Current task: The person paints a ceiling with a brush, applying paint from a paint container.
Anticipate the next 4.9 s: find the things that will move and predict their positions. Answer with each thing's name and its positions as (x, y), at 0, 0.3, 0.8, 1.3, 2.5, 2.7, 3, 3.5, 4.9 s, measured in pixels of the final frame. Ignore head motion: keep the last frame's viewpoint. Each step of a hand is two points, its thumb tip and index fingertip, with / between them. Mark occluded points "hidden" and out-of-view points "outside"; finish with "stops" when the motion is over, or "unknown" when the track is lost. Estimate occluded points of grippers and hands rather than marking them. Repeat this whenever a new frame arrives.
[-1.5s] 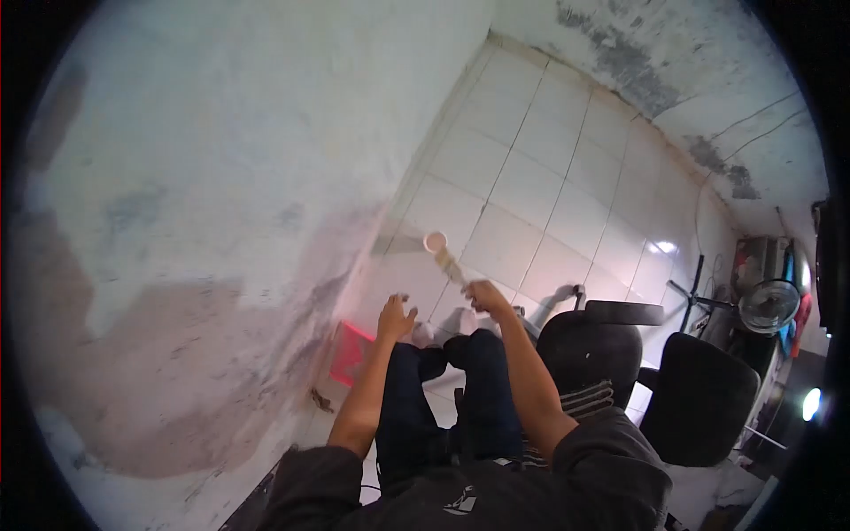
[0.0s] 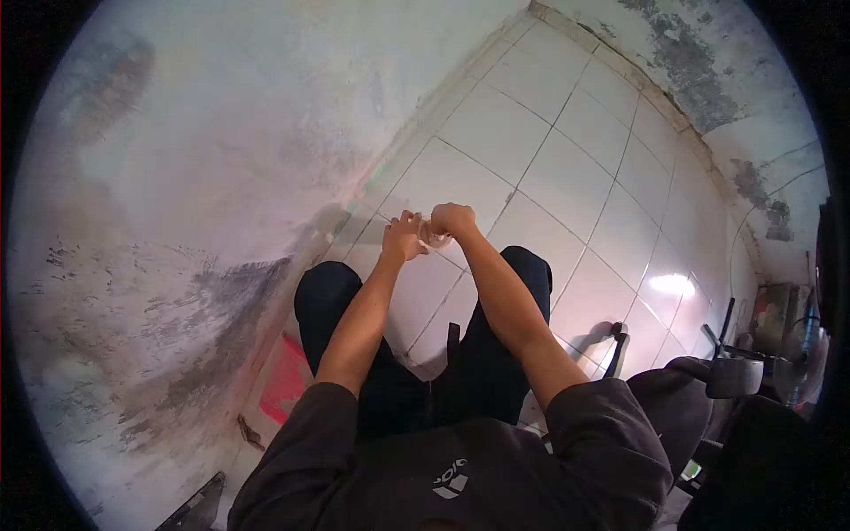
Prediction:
right hand: (439, 232)/(439, 227) (438, 233)/(441, 229) (448, 224)/(457, 229) (448, 223)/(459, 232) (457, 233)/(457, 226) (457, 231)/(461, 224) (461, 229)/(472, 235) (455, 227)/(467, 237) (450, 228)/(459, 237)

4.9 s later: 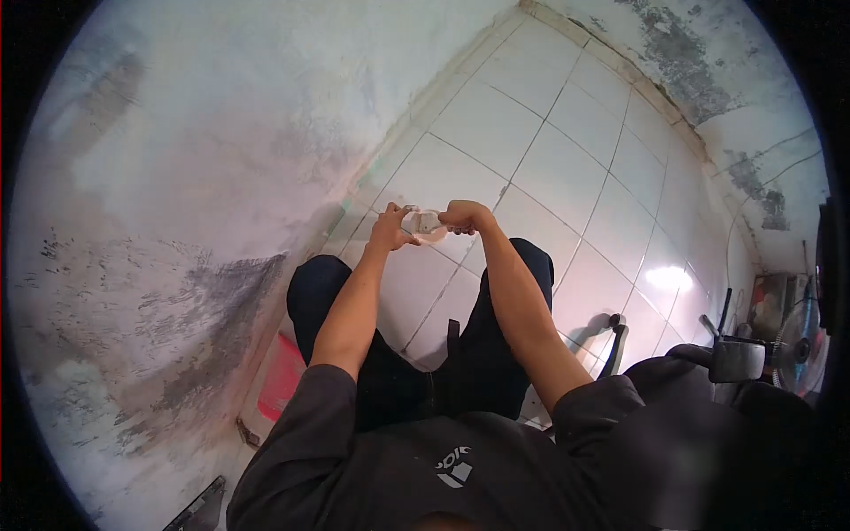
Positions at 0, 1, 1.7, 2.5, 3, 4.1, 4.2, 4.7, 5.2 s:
paintbrush with pale bristles: (432, 220) (488, 167) hidden hidden hidden hidden hidden hidden hidden
left hand: (417, 245)/(413, 209) (356, 253)/(323, 218) unknown
right hand: (445, 221)/(453, 230) (541, 187)/(543, 221) unknown

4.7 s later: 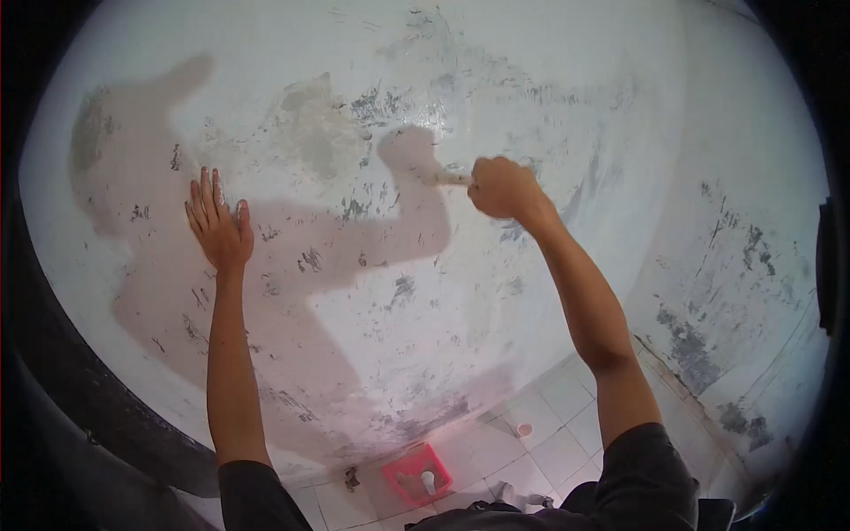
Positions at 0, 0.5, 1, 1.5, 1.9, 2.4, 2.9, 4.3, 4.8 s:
paintbrush with pale bristles: (449, 178) (423, 29) outside (434, 143) (433, 72) outside (421, 20) outside (457, 91)
right hand: (486, 190)/(483, 184) (446, 29)/(457, 24) (455, 1)/(464, 0) (472, 138)/(471, 130) (456, 73)/(468, 66) outside (451, 36)/(446, 27) outside (490, 87)/(506, 91)

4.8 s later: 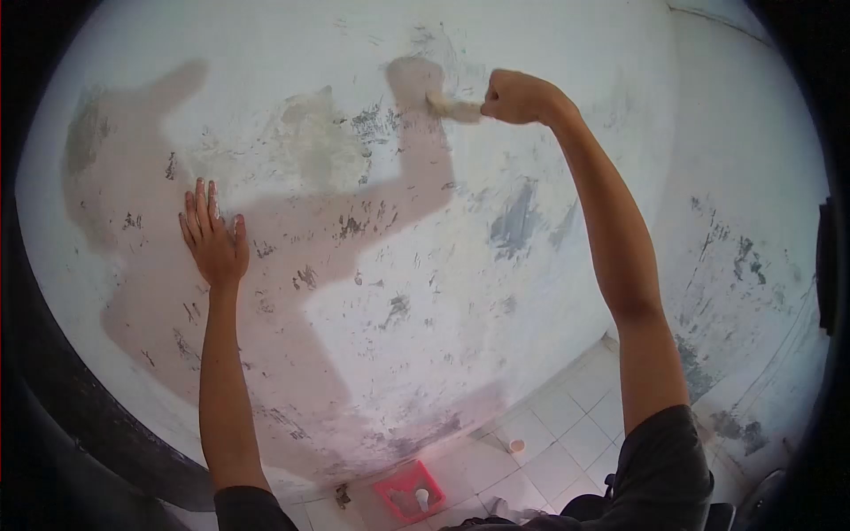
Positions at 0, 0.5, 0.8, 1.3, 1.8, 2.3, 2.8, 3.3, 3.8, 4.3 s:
paintbrush with pale bristles: (461, 110) (469, 61) (471, 6) (470, 61) (475, 119) (472, 20) (477, 21) (479, 192) (504, 414) (539, 319)
right hand: (494, 107)/(509, 112) (492, 61)/(503, 57) (496, 15)/(500, 13) (492, 85)/(495, 76) (509, 126)/(517, 121) (499, 27)/(502, 25) (496, 46)/(500, 42) (513, 215)/(509, 211) (521, 429)/(522, 437) (553, 348)/(553, 358)

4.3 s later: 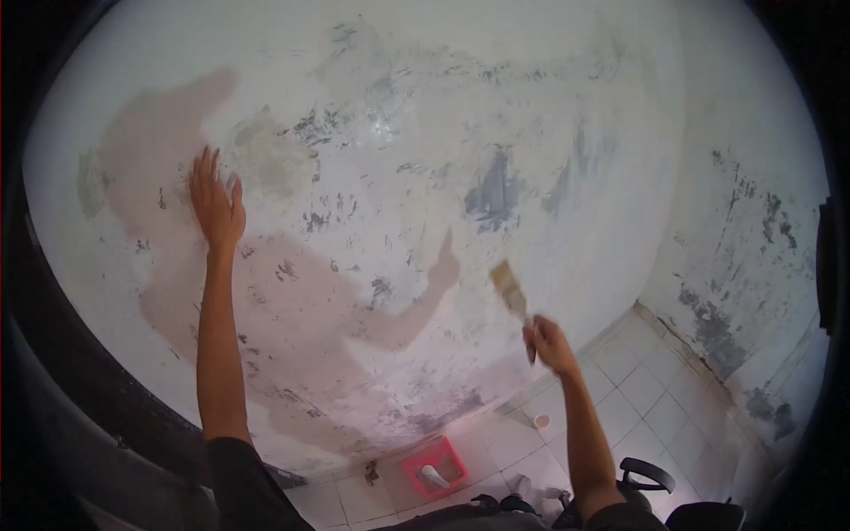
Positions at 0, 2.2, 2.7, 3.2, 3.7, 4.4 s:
paintbrush with pale bristles: (513, 295) hidden (390, 96) (396, 78) (399, 76) (404, 74)
right hand: (530, 326)/(530, 337) outside (431, 106)/(429, 104) (431, 60)/(427, 62) unknown

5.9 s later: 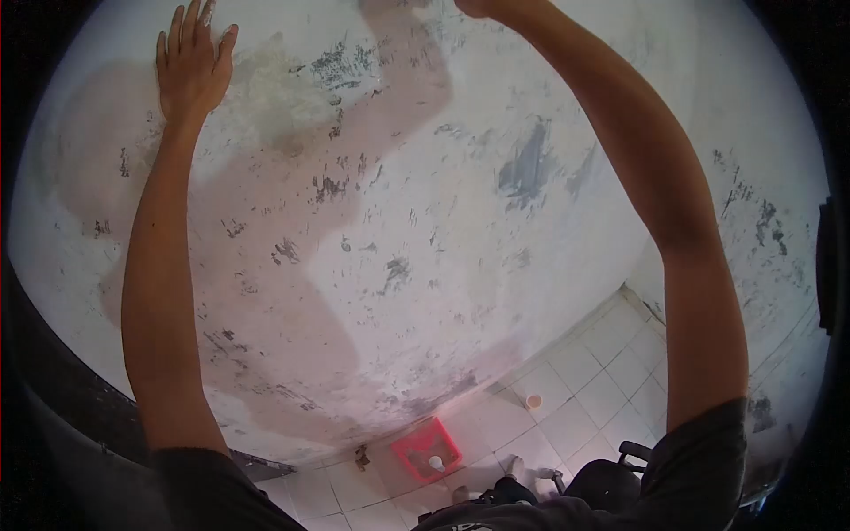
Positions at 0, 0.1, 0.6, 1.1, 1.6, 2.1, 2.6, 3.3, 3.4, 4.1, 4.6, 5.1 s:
paintbrush with pale bristles: hidden (438, 15) (478, 265) (553, 433) (555, 406) (541, 402) stops
left hand: (236, 23)/outside (236, 24)/outside (220, 35)/(224, 1) (374, 233)/(373, 214) (526, 412)/(523, 406) (525, 412)/(521, 395) (528, 409)/(528, 389) stops
right hand: outside/(471, 5) (476, 35)/(479, 40) (505, 289)/(506, 289) (559, 446)/(555, 452) (556, 420)/(553, 422) (545, 405)/(548, 407) (546, 398)/(548, 400) (539, 401)/(539, 400) (539, 401)/(539, 400) (540, 401)/(540, 401) stops

